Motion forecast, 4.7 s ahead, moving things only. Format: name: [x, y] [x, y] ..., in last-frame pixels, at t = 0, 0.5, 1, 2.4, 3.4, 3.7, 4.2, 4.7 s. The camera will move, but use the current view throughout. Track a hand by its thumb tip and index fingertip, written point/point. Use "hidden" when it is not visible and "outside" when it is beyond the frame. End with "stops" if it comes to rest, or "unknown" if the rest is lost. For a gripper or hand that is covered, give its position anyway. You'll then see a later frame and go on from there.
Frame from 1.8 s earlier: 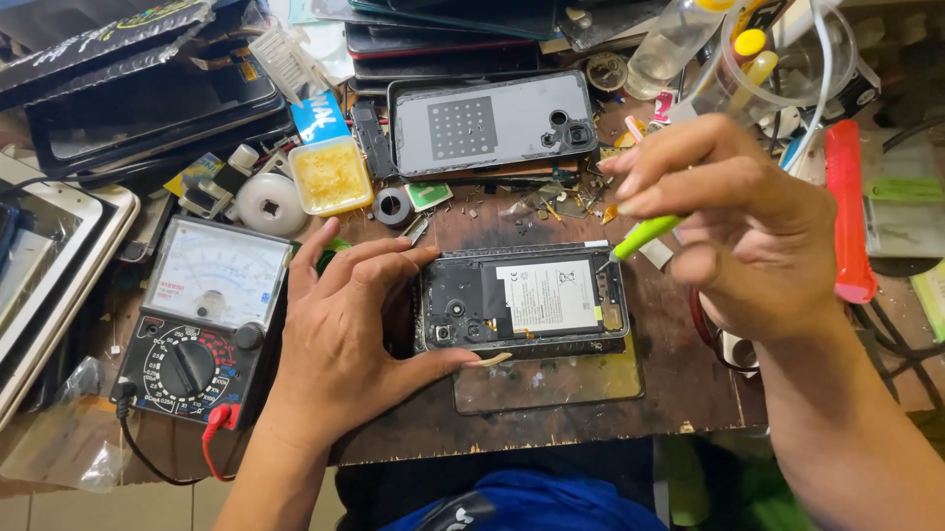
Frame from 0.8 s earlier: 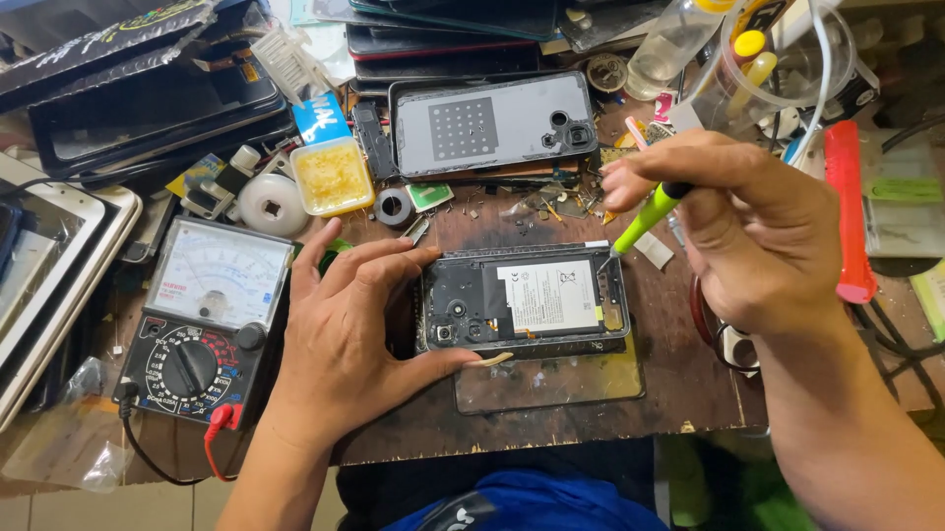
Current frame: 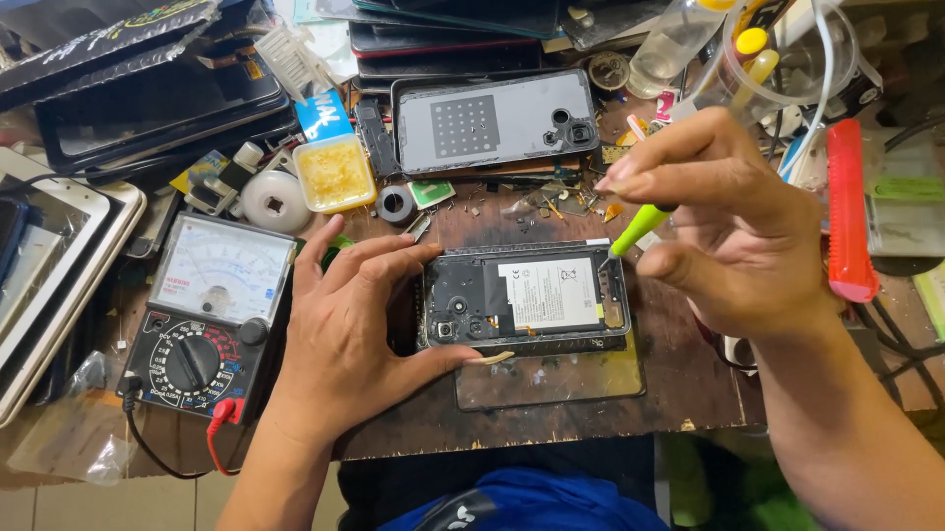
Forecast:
green precision screwdriver: [641, 224] [640, 226] [637, 224] [652, 210] [647, 233] [646, 230] [665, 209] [657, 127]
left hand: [485, 360]/[423, 254] [487, 360]/[424, 253] [485, 361]/[426, 252] [487, 358]/[433, 255] [486, 357]/[435, 255] [487, 357]/[433, 254] [487, 355]/[433, 256] [487, 253]/[453, 201]
right hand: [645, 269]/[640, 194] [646, 248]/[645, 195] [648, 221]/[639, 170] [631, 220]/[655, 150] [658, 252]/[656, 196] [651, 259]/[658, 194] [670, 209]/[697, 128] [682, 108]/[753, 99]

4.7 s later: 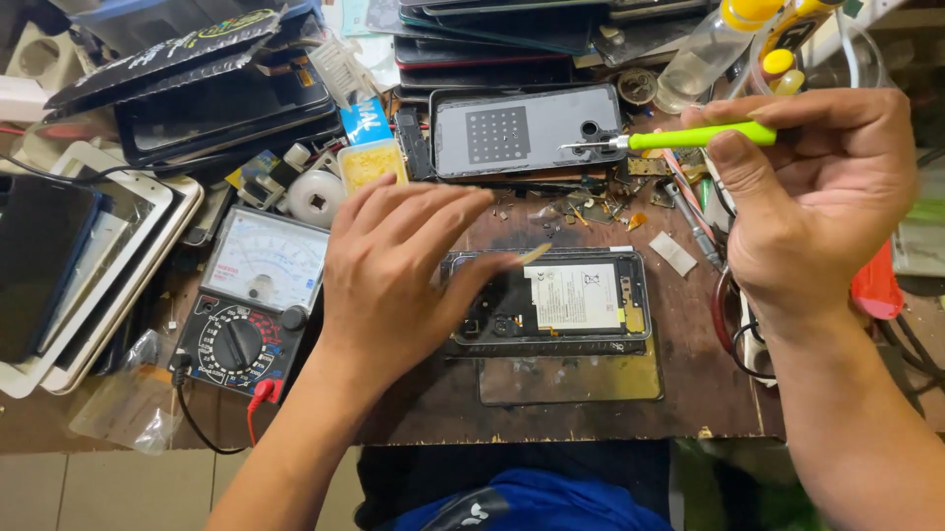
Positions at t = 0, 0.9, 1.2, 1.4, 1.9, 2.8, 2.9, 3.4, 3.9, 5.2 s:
green precision screwdriver: [684, 139] [687, 117] [759, 142] [741, 203] [712, 234] [694, 258] [683, 257] [691, 254] [686, 248] [683, 218]
opened phone with white battery: [546, 299] [546, 299] [546, 299] [546, 299] [556, 297] [555, 296] [555, 297] [550, 296] [551, 298] [548, 270]
left hand: [517, 252]/[488, 202] [537, 120]/[539, 112] [500, 124]/[508, 88] [551, 295]/[527, 191] [544, 348]/[534, 263] [543, 348]/[525, 261] [542, 350]/[523, 266] [535, 346]/[513, 268] [539, 359]/[516, 267] [529, 330]/[469, 222]
right hand: [709, 122]/[777, 115] [714, 111]/[792, 105] [812, 112]/[866, 85] [754, 173]/[839, 136] [700, 211]/[751, 172] [708, 277]/[729, 246] [695, 256]/[689, 243] [709, 273]/[717, 243] [694, 256]/[706, 212] [681, 233]/[690, 178]

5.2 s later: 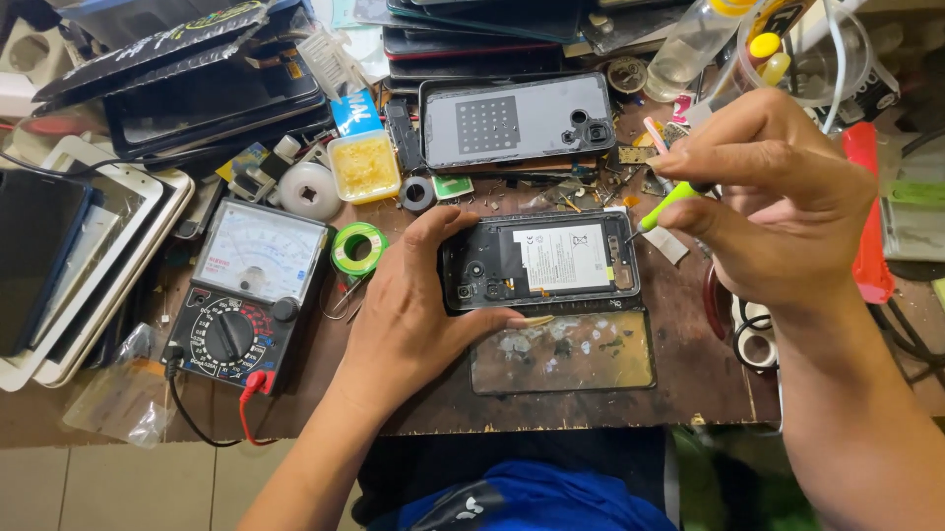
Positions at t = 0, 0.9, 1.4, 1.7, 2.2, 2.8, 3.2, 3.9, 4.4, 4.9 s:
green precision screwdriver: [667, 204] [673, 193] [681, 196] [681, 193] [670, 194] [677, 199] [675, 200] [671, 191] [670, 175] [665, 168]
left hand: [519, 320]/[457, 212] [514, 322]/[456, 216] [513, 321]/[458, 216] [511, 322]/[459, 214] [503, 323]/[430, 214] [237, 134]/[260, 185] [285, 113]/[294, 165] [327, 111]/[335, 168] [335, 110]/[345, 162] [338, 108]/[346, 164]
right hand: [666, 218]/[674, 163] [694, 189]/[670, 142] [684, 215]/[693, 164] [686, 222]/[685, 162] [696, 170]/[700, 111] [702, 233]/[698, 161] [697, 203]/[699, 159] [674, 202]/[688, 152] [700, 156]/[681, 115] [649, 186]/[667, 116]

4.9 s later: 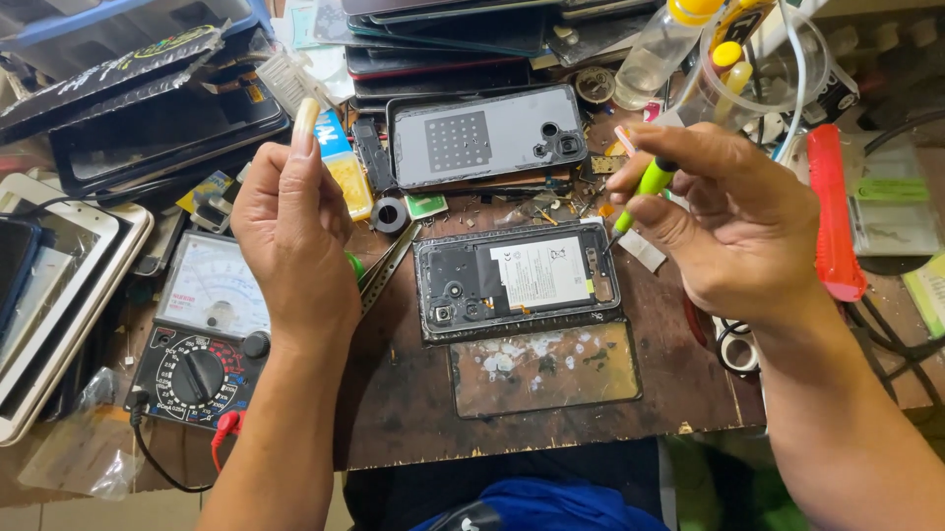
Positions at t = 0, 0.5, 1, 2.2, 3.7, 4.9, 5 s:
green precision screwdriver: [644, 192] [709, 152] [648, 240] [640, 246] [687, 223] hidden hidden
left hand: [302, 143]/[314, 201] [345, 153]/[360, 212] [531, 312]/[508, 256] [548, 353]/[516, 292] [539, 353]/[528, 246] [536, 349]/[508, 266] [537, 349]/[506, 266]
right hand: [629, 208]/[643, 140] [693, 156]/[713, 89] [628, 255]/[648, 243] [627, 260]/[640, 232] [659, 240]/[710, 156] [625, 266]/[750, 279] [637, 274]/[724, 270]

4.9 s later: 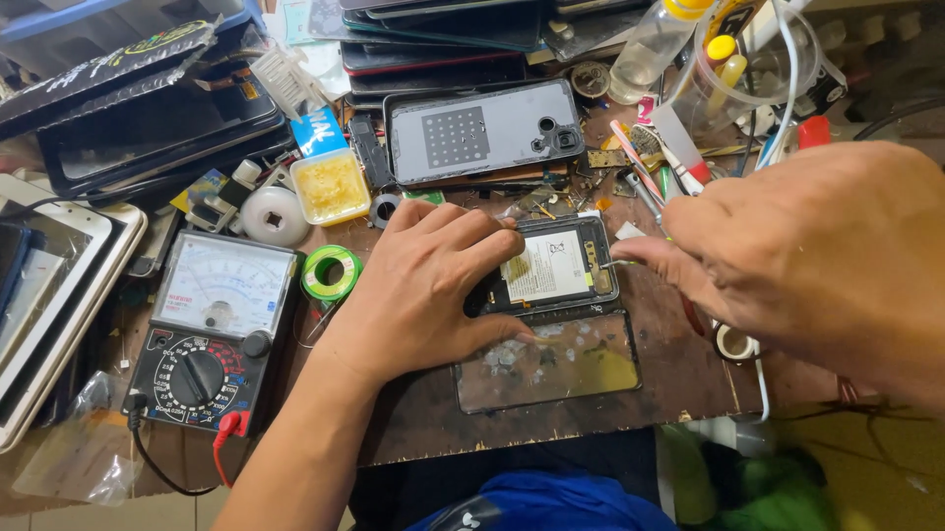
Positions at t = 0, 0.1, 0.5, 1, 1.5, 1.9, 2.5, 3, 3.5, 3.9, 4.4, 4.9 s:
green precision screwdriver: hidden hidden [635, 252] [637, 250] [639, 247] [636, 249] [643, 242] [646, 243] [648, 241] [680, 222] [613, 134] [558, 137]
left hand: [538, 338]/[509, 256] [539, 338]/[506, 256] [540, 331]/[505, 257] [537, 335]/[508, 256] [537, 336]/[510, 254] [535, 338]/[511, 255] [535, 340]/[508, 255] [537, 335]/[512, 252] [541, 335]/[510, 254] [540, 332]/[512, 250] [500, 179]/[479, 120] [461, 133]/[462, 162]
right hand: [624, 254]/[746, 262] [636, 260]/[721, 254] [712, 260]/[622, 235] [634, 245]/[640, 216] [621, 285]/[620, 213] [661, 256]/[622, 243] [668, 270]/[618, 232] [672, 258]/[622, 239] [659, 252]/[623, 237] [670, 247]/[642, 223] [595, 152]/[587, 130] [543, 143]/[538, 135]

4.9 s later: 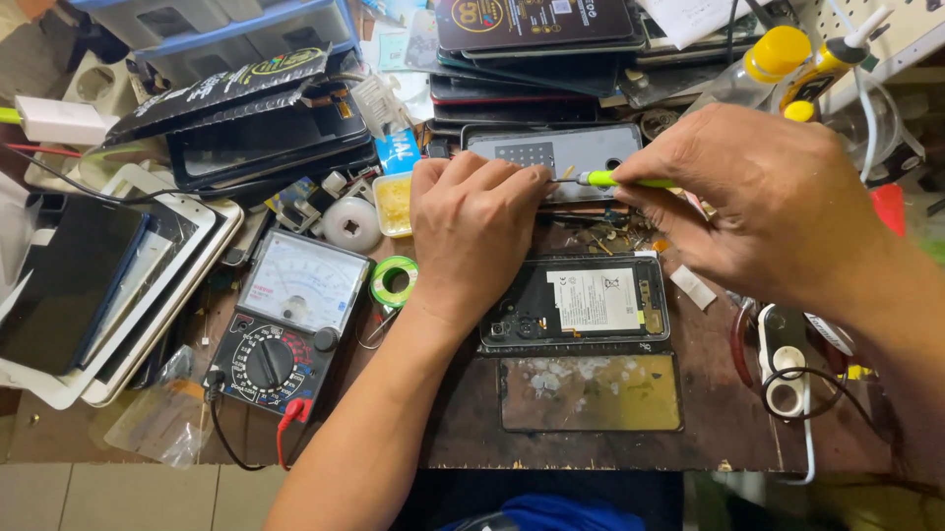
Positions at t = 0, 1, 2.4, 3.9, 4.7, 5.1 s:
green precision screwdriver: [638, 180] [771, 283] [732, 298] [702, 277] stops
left hand: [540, 165]/[537, 191] [570, 218]/[555, 162] [594, 351]/[583, 289] [505, 208]/[516, 204] [418, 152]/[460, 205] [436, 157]/[469, 210]
right hand: [622, 184]/[619, 176] [775, 310]/[755, 276] [714, 317]/[729, 297] [667, 315]/[680, 255] [669, 322]/[684, 253] [705, 304]/[678, 262]

